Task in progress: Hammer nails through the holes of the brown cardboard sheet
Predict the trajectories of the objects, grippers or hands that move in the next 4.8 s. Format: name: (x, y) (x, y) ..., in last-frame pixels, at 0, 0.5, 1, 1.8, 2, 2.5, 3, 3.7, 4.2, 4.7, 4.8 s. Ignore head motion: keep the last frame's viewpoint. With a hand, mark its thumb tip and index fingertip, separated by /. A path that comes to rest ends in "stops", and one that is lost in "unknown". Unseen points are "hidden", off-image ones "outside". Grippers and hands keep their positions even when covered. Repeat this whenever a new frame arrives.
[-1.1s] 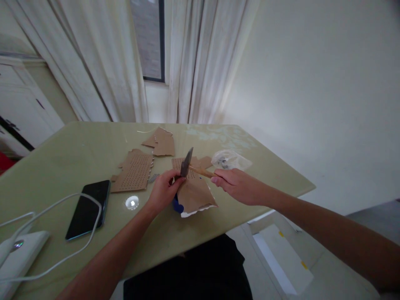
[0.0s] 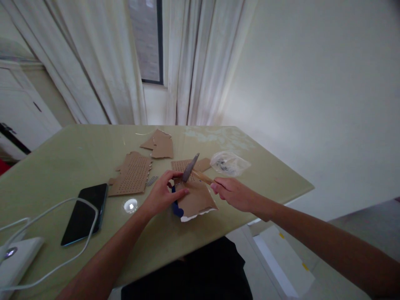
hammer with wooden handle: (201, 176) (201, 173) (198, 180) (215, 146) (218, 143) stops
small metal nail: hidden hidden hidden hidden hidden hidden (157, 178) (176, 173) (181, 179) stops
left hand: (187, 189)/(184, 176) (187, 189)/(183, 177) (186, 189)/(182, 174) (183, 186)/(179, 172) (180, 184)/(178, 170) (154, 179)/(151, 183) (156, 178)/(154, 181) (177, 170)/(172, 172) (180, 178)/(180, 179) stops
right hand: (211, 182)/(220, 193) (210, 182)/(219, 192) (208, 187)/(214, 196) (214, 155)/(214, 164) (214, 149)/(213, 157) (216, 152)/(214, 160) stops

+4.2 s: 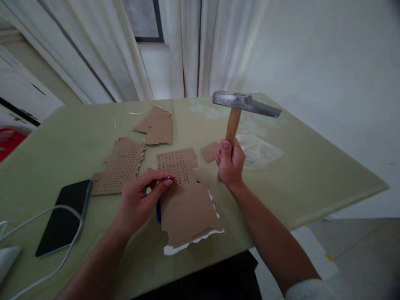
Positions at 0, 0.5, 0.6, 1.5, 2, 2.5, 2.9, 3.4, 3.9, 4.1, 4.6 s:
hammer with wooden handle: (233, 126) (233, 126) (233, 126) (232, 127) (232, 130) (206, 169) (201, 170) (195, 177) (197, 174) (200, 171) (195, 186)
small metal nail: (173, 180) (173, 180) (173, 180) (176, 181) (180, 181) (181, 180) (181, 178) (181, 178) (181, 179) (181, 179) hidden
left hand: (170, 179)/(172, 180) (171, 180)/(173, 181) (171, 180)/(174, 181) (172, 181)/(176, 184) (176, 180)/(181, 183) (177, 181)/(183, 182) (178, 180)/(183, 182) (178, 181)/(182, 185) (178, 182)/(182, 186) (179, 187)/(181, 190) (186, 192)/(181, 183)
right hand: (224, 141)/(219, 149) (225, 141)/(220, 149) (225, 141)/(220, 149) (223, 142)/(219, 149) (223, 143)/(222, 152) (220, 188)/(237, 201) (216, 192)/(237, 207) (213, 194)/(235, 210) (216, 195)/(239, 213) (213, 194)/(238, 214) (212, 199)/(230, 216)

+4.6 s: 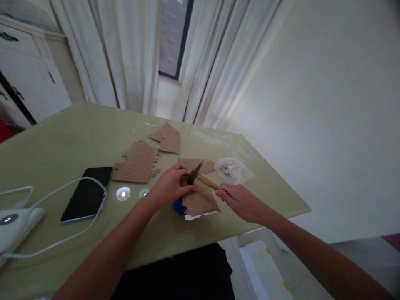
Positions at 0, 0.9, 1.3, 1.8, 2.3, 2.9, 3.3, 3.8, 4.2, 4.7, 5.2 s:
hammer with wooden handle: (206, 181) (229, 146) (234, 152) (230, 152) stops
small metal nail: hidden hidden (158, 174) (158, 172) (177, 167) (189, 177) stops
left hand: (196, 187)/(192, 180) (155, 170)/(155, 172) (154, 173)/(152, 176) (156, 172)/(153, 175) (175, 166)/(172, 163) (189, 178)/(189, 179) stops
right hand: (217, 189)/(227, 201) (226, 152)/(221, 161) (228, 158)/(222, 167) stops

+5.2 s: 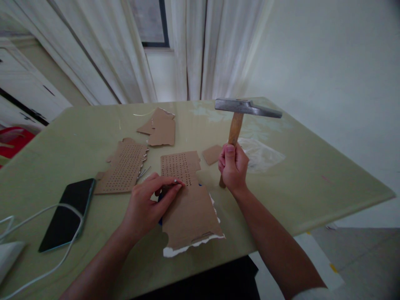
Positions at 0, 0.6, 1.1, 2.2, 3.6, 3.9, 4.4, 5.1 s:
hammer with wooden handle: (235, 130) (234, 131) (234, 130) (231, 133) (231, 132) (230, 132) (231, 133) (208, 174)
perforated brown cardboard sheet with torn white edge: (186, 198) (186, 197) (186, 197) (187, 194) (187, 194) (188, 194) (189, 191) (195, 188)
small metal nail: (179, 183) (177, 183) (177, 182) (177, 180) (179, 180) (183, 179) (185, 179) (187, 178)
left hand: (177, 185)/(180, 185) (176, 185)/(178, 185) (176, 185)/(178, 185) (176, 183)/(177, 182) (176, 183)/(179, 182) (180, 183)/(182, 183) (183, 183)/(186, 183) (186, 181)/(190, 181)
right hand: (229, 144)/(224, 156) (228, 144)/(224, 157) (227, 145)/(224, 157) (225, 146)/(223, 158) (226, 146)/(222, 157) (225, 146)/(222, 157) (225, 145)/(223, 157) (225, 191)/(244, 209)

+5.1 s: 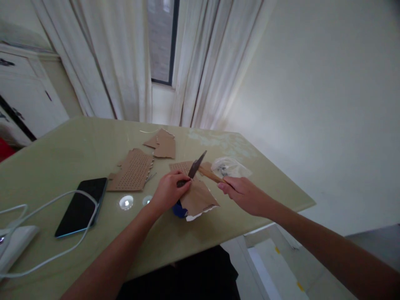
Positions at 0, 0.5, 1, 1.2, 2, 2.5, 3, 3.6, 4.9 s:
hammer with wooden handle: (208, 173) (211, 167) (207, 175) (207, 176) (202, 183) (219, 156) (225, 152) stops
perforated brown cardboard sheet with torn white edge: (193, 190) (194, 190) (194, 190) (194, 191) (194, 191) (188, 191) (188, 197) (181, 205) (187, 197)
left hand: (189, 182)/(192, 183) (189, 182)/(191, 183) (193, 188)/(190, 181) (193, 188)/(190, 181) (191, 188)/(188, 172) (185, 181)/(172, 160) (178, 176)/(169, 163) (156, 176)/(155, 180) (189, 180)/(190, 182)
right hand: (219, 182)/(229, 194) (218, 181)/(229, 192) (216, 187)/(225, 199) (215, 188)/(225, 200) (211, 192)/(218, 202) (218, 164)/(220, 175) (221, 158)/(216, 165) stops

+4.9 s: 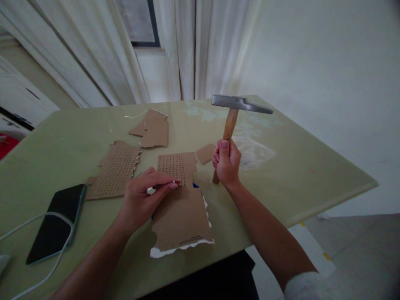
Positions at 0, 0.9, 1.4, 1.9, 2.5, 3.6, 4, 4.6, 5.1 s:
hammer with wooden handle: (230, 125) (227, 126) (217, 140) (214, 175) (211, 174) (205, 189) (240, 136) (236, 128) (225, 128)
small metal nail: (177, 183) (179, 185) (184, 182) (187, 182) (186, 182) hidden hidden hidden hidden
left hand: (175, 182)/(177, 184) (178, 185)/(180, 188) (182, 184)/(184, 187) (183, 183)/(187, 185) (184, 184)/(188, 187) (191, 195)/(188, 178) (151, 162)/(155, 162) (143, 172)/(143, 175) (148, 160)/(146, 156)
right hand: (224, 139)/(219, 151) (222, 141)/(217, 153) (215, 154)/(216, 167) (225, 198)/(245, 215) (220, 199)/(241, 217) (216, 206)/(234, 222) (230, 152)/(229, 163) (227, 138)/(222, 149) (220, 141)/(216, 148)

